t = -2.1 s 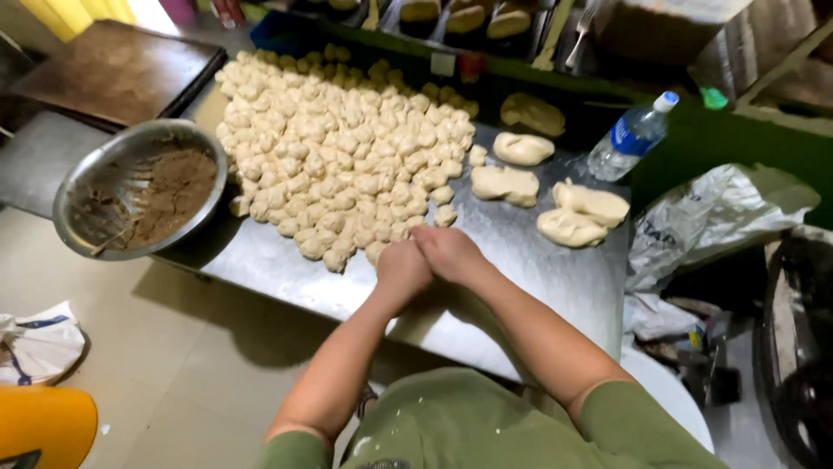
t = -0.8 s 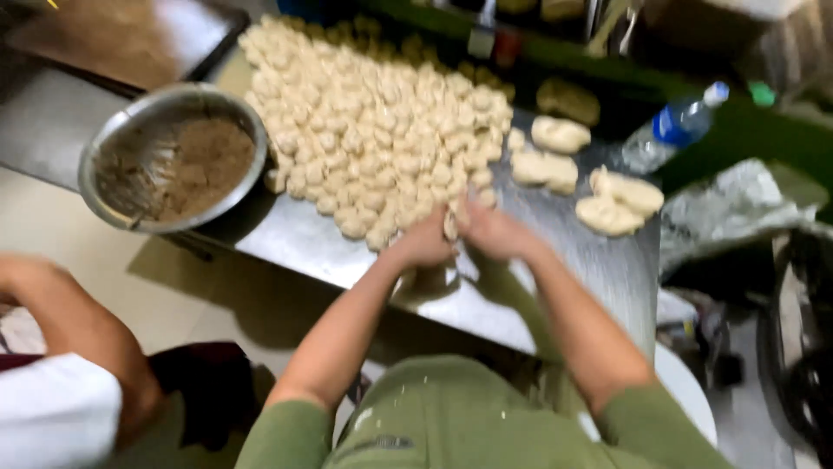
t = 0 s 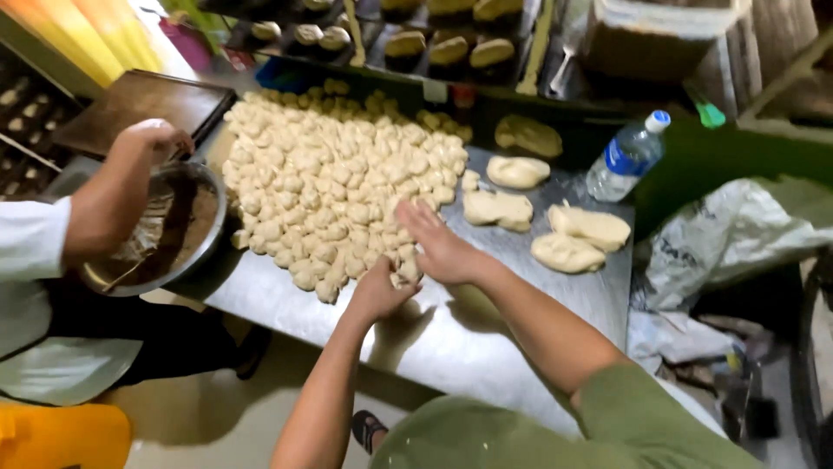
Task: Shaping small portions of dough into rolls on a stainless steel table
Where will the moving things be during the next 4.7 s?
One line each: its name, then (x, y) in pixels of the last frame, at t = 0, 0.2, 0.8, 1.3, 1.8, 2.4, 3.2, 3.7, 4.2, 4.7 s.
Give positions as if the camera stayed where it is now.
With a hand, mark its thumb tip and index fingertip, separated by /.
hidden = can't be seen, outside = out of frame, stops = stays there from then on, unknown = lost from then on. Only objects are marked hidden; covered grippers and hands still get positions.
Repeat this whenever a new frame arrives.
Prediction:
short dough strip: (398, 278) (392, 278) (377, 287) (366, 294) (329, 327) (288, 363) (329, 375) hidden hidden hidden
oval dough lump: (568, 254) (568, 254) (568, 254) (568, 254) (568, 254) (556, 247) (484, 320) (486, 350) (489, 350) (490, 312)
left hand: (420, 289)/(397, 273) (409, 306)/(402, 265) (348, 281)/(351, 284) (375, 310)/(366, 260) (383, 298)/(384, 308) (312, 355)/(291, 372) (355, 371)/(331, 375) (495, 337)/(492, 326) (491, 375)/(481, 342) (475, 309)/(466, 277)
right hand: (424, 256)/(398, 212) (384, 291)/(380, 264) (349, 356)/(343, 363) (367, 295)/(359, 281) (363, 301)/(390, 316) (522, 247)/(554, 228) (467, 292)/(492, 274) (466, 364)/(469, 330) (500, 374)/(500, 342) (500, 299)/(533, 279)

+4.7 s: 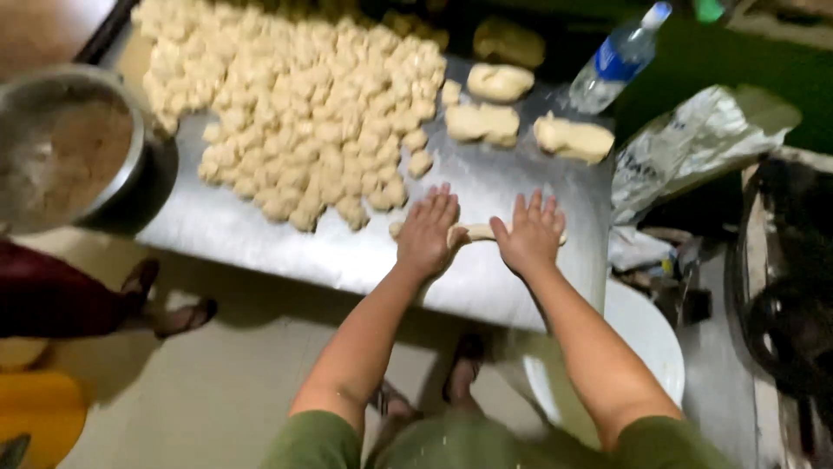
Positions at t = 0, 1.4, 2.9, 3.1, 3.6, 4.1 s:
oval dough lump: (478, 233) (392, 253) (359, 242) (349, 252) (331, 218) (376, 201)
left hand: (468, 229)/(455, 197) (376, 199)/(372, 207) (371, 183)/(381, 206) (350, 208)/(337, 204) (349, 231)/(347, 221) (399, 207)/(354, 186)
right hand: (491, 219)/(521, 197) (424, 244)/(434, 254) (358, 190)/(386, 202) (382, 246)/(382, 257) (336, 192)/(330, 196) (373, 165)/(377, 116)

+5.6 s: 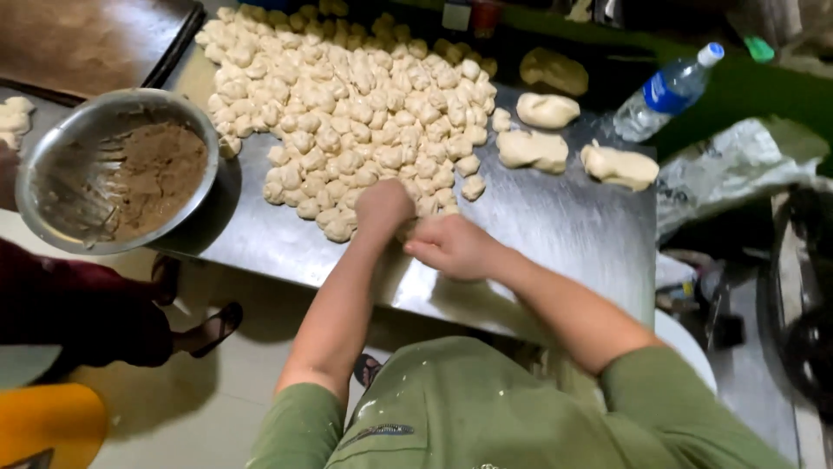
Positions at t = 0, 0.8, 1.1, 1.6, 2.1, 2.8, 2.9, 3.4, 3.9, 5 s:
oval dough lump: (405, 232) (360, 343) (424, 305) hidden hidden hidden hidden hidden hidden hidden
rectangular dough lump: (531, 150) (530, 272) (522, 242) (533, 278) (540, 282) (537, 277) (539, 275) (541, 268) (477, 274) (458, 266)
left hand: (411, 202)/(395, 202) (380, 327)/(364, 354) (439, 299)/(427, 292) (539, 271)/(538, 242) (518, 292)/(501, 267) (495, 285)/(468, 278) (520, 279)/(516, 264) (581, 292)/(580, 206) (493, 230)/(489, 231) (462, 210)/(461, 214)
right hand: (405, 248)/(422, 257) (539, 247)/(542, 277) (496, 206)/(513, 183) (537, 293)/(543, 269) (567, 310)/(568, 276) (620, 283)/(627, 256) (620, 278)/(633, 256) (581, 257)/(575, 249) (481, 228)/(498, 235) (513, 268)/(530, 279)

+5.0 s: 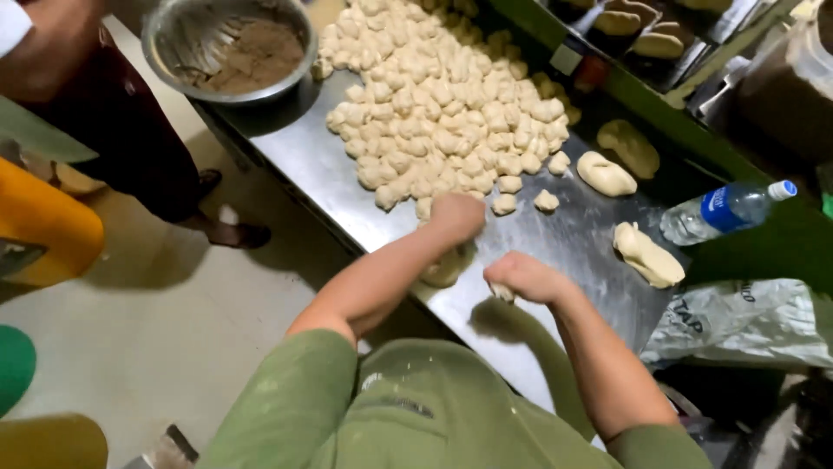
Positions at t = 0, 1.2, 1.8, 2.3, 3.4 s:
rectangular dough lump: (446, 264) (463, 260) (418, 258) (463, 251) (429, 274)
left hand: (475, 213)/(472, 216) (496, 266)/(492, 216) (449, 221)/(440, 220) (468, 267)/(466, 253) (463, 258)/(450, 256)
right hand: (488, 274)/(499, 294) (491, 235)/(485, 225) (472, 251)/(464, 249) (474, 239)/(466, 228) (471, 265)/(472, 284)

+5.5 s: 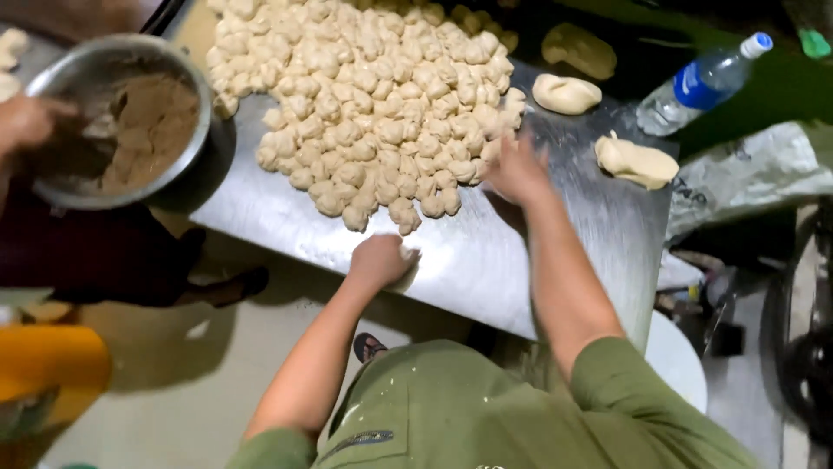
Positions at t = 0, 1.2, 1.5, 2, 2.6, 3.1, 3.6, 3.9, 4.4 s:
long dough lump: (636, 162) (543, 253) (539, 202) (530, 298) (531, 272) (519, 240) (505, 275) (514, 259) (489, 290)
left hand: (413, 253)/(398, 251) (597, 255)/(598, 224) (559, 174)/(559, 131) (526, 317)/(516, 298) (548, 294)/(556, 265) (499, 248)/(490, 221) (453, 265)/(436, 234) (468, 280)/(461, 247) (562, 348)/(574, 292)
right hand: (490, 143)/(511, 118) (546, 279)/(544, 261) (552, 187)/(569, 151) (553, 328)/(560, 295) (564, 274)/(589, 253) (560, 217)/(594, 178) (587, 276)/(595, 247) (585, 281)/(602, 258) (565, 324)/(560, 307)

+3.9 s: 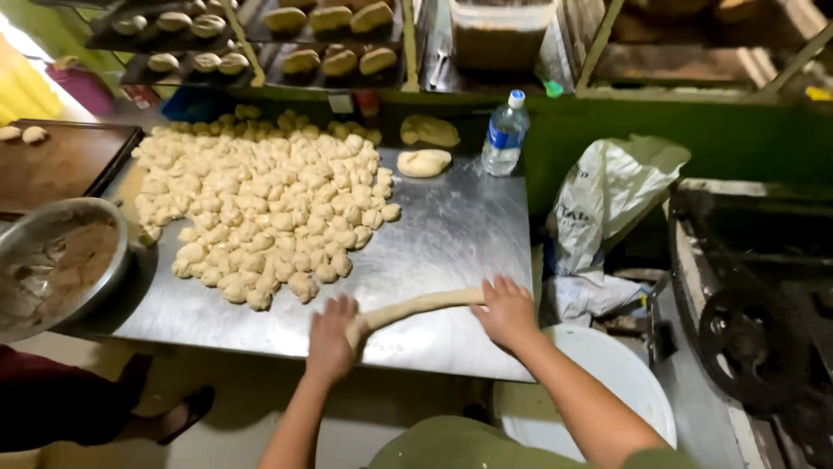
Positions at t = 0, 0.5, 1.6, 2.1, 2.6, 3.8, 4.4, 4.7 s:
long dough lump: (423, 304) (369, 352) (297, 332) (249, 345) (229, 353) (183, 336) (38, 351) (113, 318)
left hand: (366, 326)/(355, 299) (435, 360)/(427, 305) (296, 309)/(293, 316) (227, 320)/(203, 297) (248, 311)/(256, 305) (238, 306)/(241, 311) (113, 313)/(96, 322) (183, 312)/(138, 276)
right hand: (473, 304)/(484, 281) (433, 337)/(427, 324) (299, 332)/(318, 330) (151, 264)/(152, 234) (205, 314)/(201, 295) (198, 288)/(191, 287) (143, 310)/(153, 307) (141, 316)/(125, 298)

